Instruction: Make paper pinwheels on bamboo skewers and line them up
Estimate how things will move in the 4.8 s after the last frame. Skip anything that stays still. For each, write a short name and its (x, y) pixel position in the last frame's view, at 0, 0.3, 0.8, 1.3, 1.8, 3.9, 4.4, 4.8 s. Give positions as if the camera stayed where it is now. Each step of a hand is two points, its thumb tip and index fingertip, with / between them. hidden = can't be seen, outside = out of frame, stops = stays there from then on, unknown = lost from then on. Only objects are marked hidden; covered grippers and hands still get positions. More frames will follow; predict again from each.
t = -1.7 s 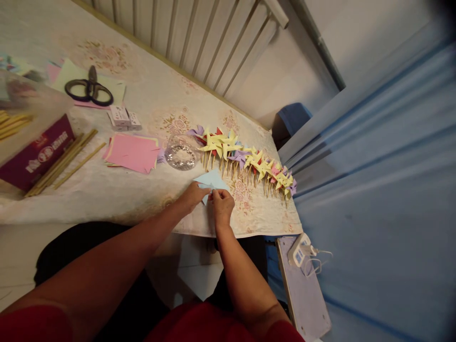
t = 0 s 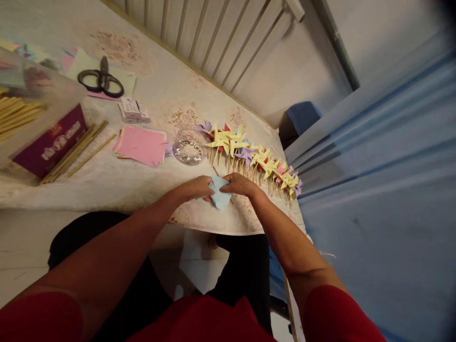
light blue paper pinwheel: (219, 191) (221, 188) (222, 176) (220, 177) (217, 175) (217, 174) (218, 175) (221, 182)
left hand: (214, 196)/(217, 190) (218, 190)/(221, 184) (221, 179)/(219, 179) (221, 179)/(217, 181) (217, 176)/(214, 178) (218, 179)/(214, 182) (218, 177)/(216, 179) (221, 186)/(218, 186)
right hand: (223, 191)/(224, 192) (225, 189)/(223, 188) (225, 178)/(225, 178) (221, 179)/(221, 178) (234, 176)/(235, 172) (219, 183)/(219, 186) (238, 177)/(240, 178) (221, 183)/(222, 181)

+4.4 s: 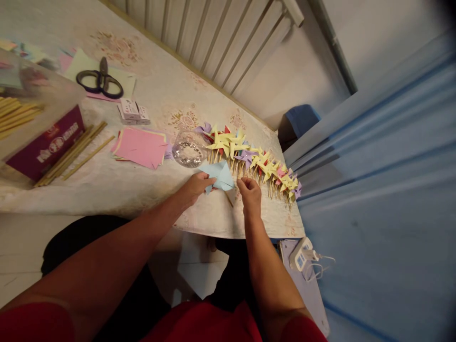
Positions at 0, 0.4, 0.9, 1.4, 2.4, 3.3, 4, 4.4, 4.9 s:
light blue paper pinwheel: (218, 178) (221, 185) (223, 188) (225, 175) stops
left hand: (218, 180)/(216, 182) (221, 189)/(218, 189) (221, 190)/(216, 191) (221, 179)/(220, 178) (217, 175)/(216, 177) (219, 179)/(217, 180) (220, 180)/(216, 184) stops
right hand: (238, 180)/(240, 181) (222, 186)/(222, 184) (221, 188)/(220, 184) (226, 177)/(228, 172) (232, 183)/(232, 182) (223, 186)/(220, 189) (222, 181)/(219, 186) stops

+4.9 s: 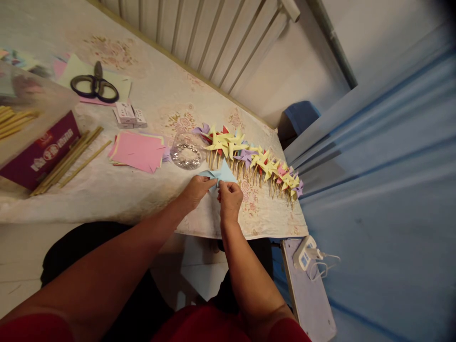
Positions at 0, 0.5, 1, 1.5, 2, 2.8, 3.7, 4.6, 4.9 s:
light blue paper pinwheel: (222, 176) (223, 176) (223, 176) (225, 182) (223, 189) (224, 189) (219, 179) (214, 179) (213, 179)
left hand: (220, 182)/(216, 186) (223, 182)/(217, 186) (224, 182)/(217, 185) (222, 185)/(221, 184) (222, 193)/(220, 191) (222, 185)/(218, 189) (221, 179)/(217, 183) (215, 177)/(211, 177) (216, 176)/(211, 178)
right hand: (221, 181)/(221, 188) (222, 180)/(222, 188) (222, 180)/(223, 189) (243, 177)/(241, 181) (223, 188)/(226, 187) (225, 190)/(227, 190) (220, 180)/(222, 182) (235, 191)/(237, 185) (220, 198)/(213, 191)

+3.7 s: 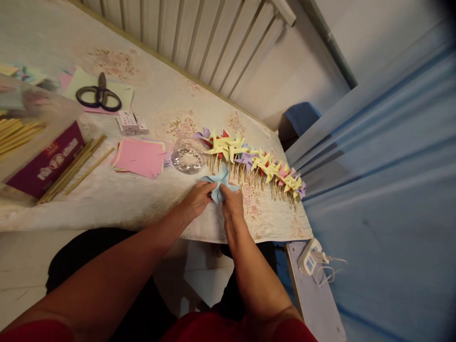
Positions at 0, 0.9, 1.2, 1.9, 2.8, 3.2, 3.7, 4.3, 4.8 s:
light blue paper pinwheel: (220, 183) (215, 183) (214, 183) (215, 182) (215, 182) (216, 182) (215, 182) (214, 188) (209, 188)
right hand: (221, 184)/(223, 186) (236, 195)/(238, 188) (221, 202)/(214, 195) (220, 188)/(219, 193) (219, 188)/(218, 194) (219, 187)/(218, 193) (219, 188)/(217, 193) (206, 154)/(204, 157) (186, 159)/(184, 161)

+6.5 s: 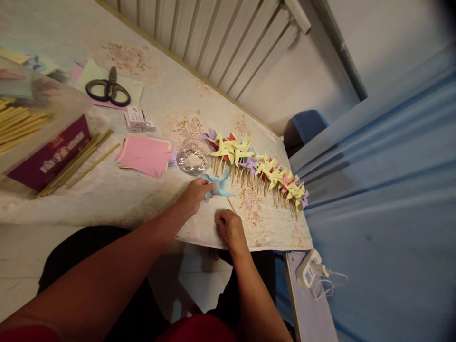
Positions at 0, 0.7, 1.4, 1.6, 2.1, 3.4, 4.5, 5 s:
small metal thumbtack: hidden hidden (219, 211) (216, 192) (220, 193) (220, 192) hidden hidden
right hand: (219, 219)/(215, 223) (221, 219)/(217, 221) (222, 214)/(220, 217) (219, 198)/(217, 197) (223, 194)/(221, 195) stops

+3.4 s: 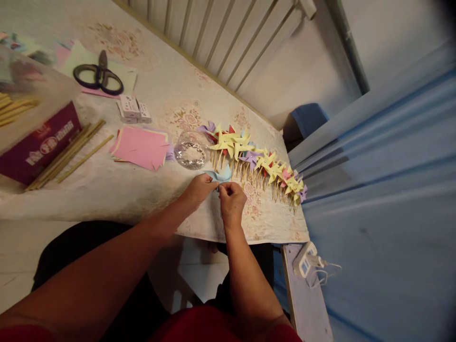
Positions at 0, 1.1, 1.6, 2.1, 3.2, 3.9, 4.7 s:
light blue paper pinwheel: (219, 178) (221, 178) (221, 179) (223, 181) (225, 186) (225, 187) (217, 184)
right hand: (222, 186)/(220, 191) (222, 186)/(221, 190) (222, 185)/(222, 190) (221, 186)/(224, 187) (222, 189)/(222, 189) (225, 193)/(224, 192) (245, 206)/(241, 207)

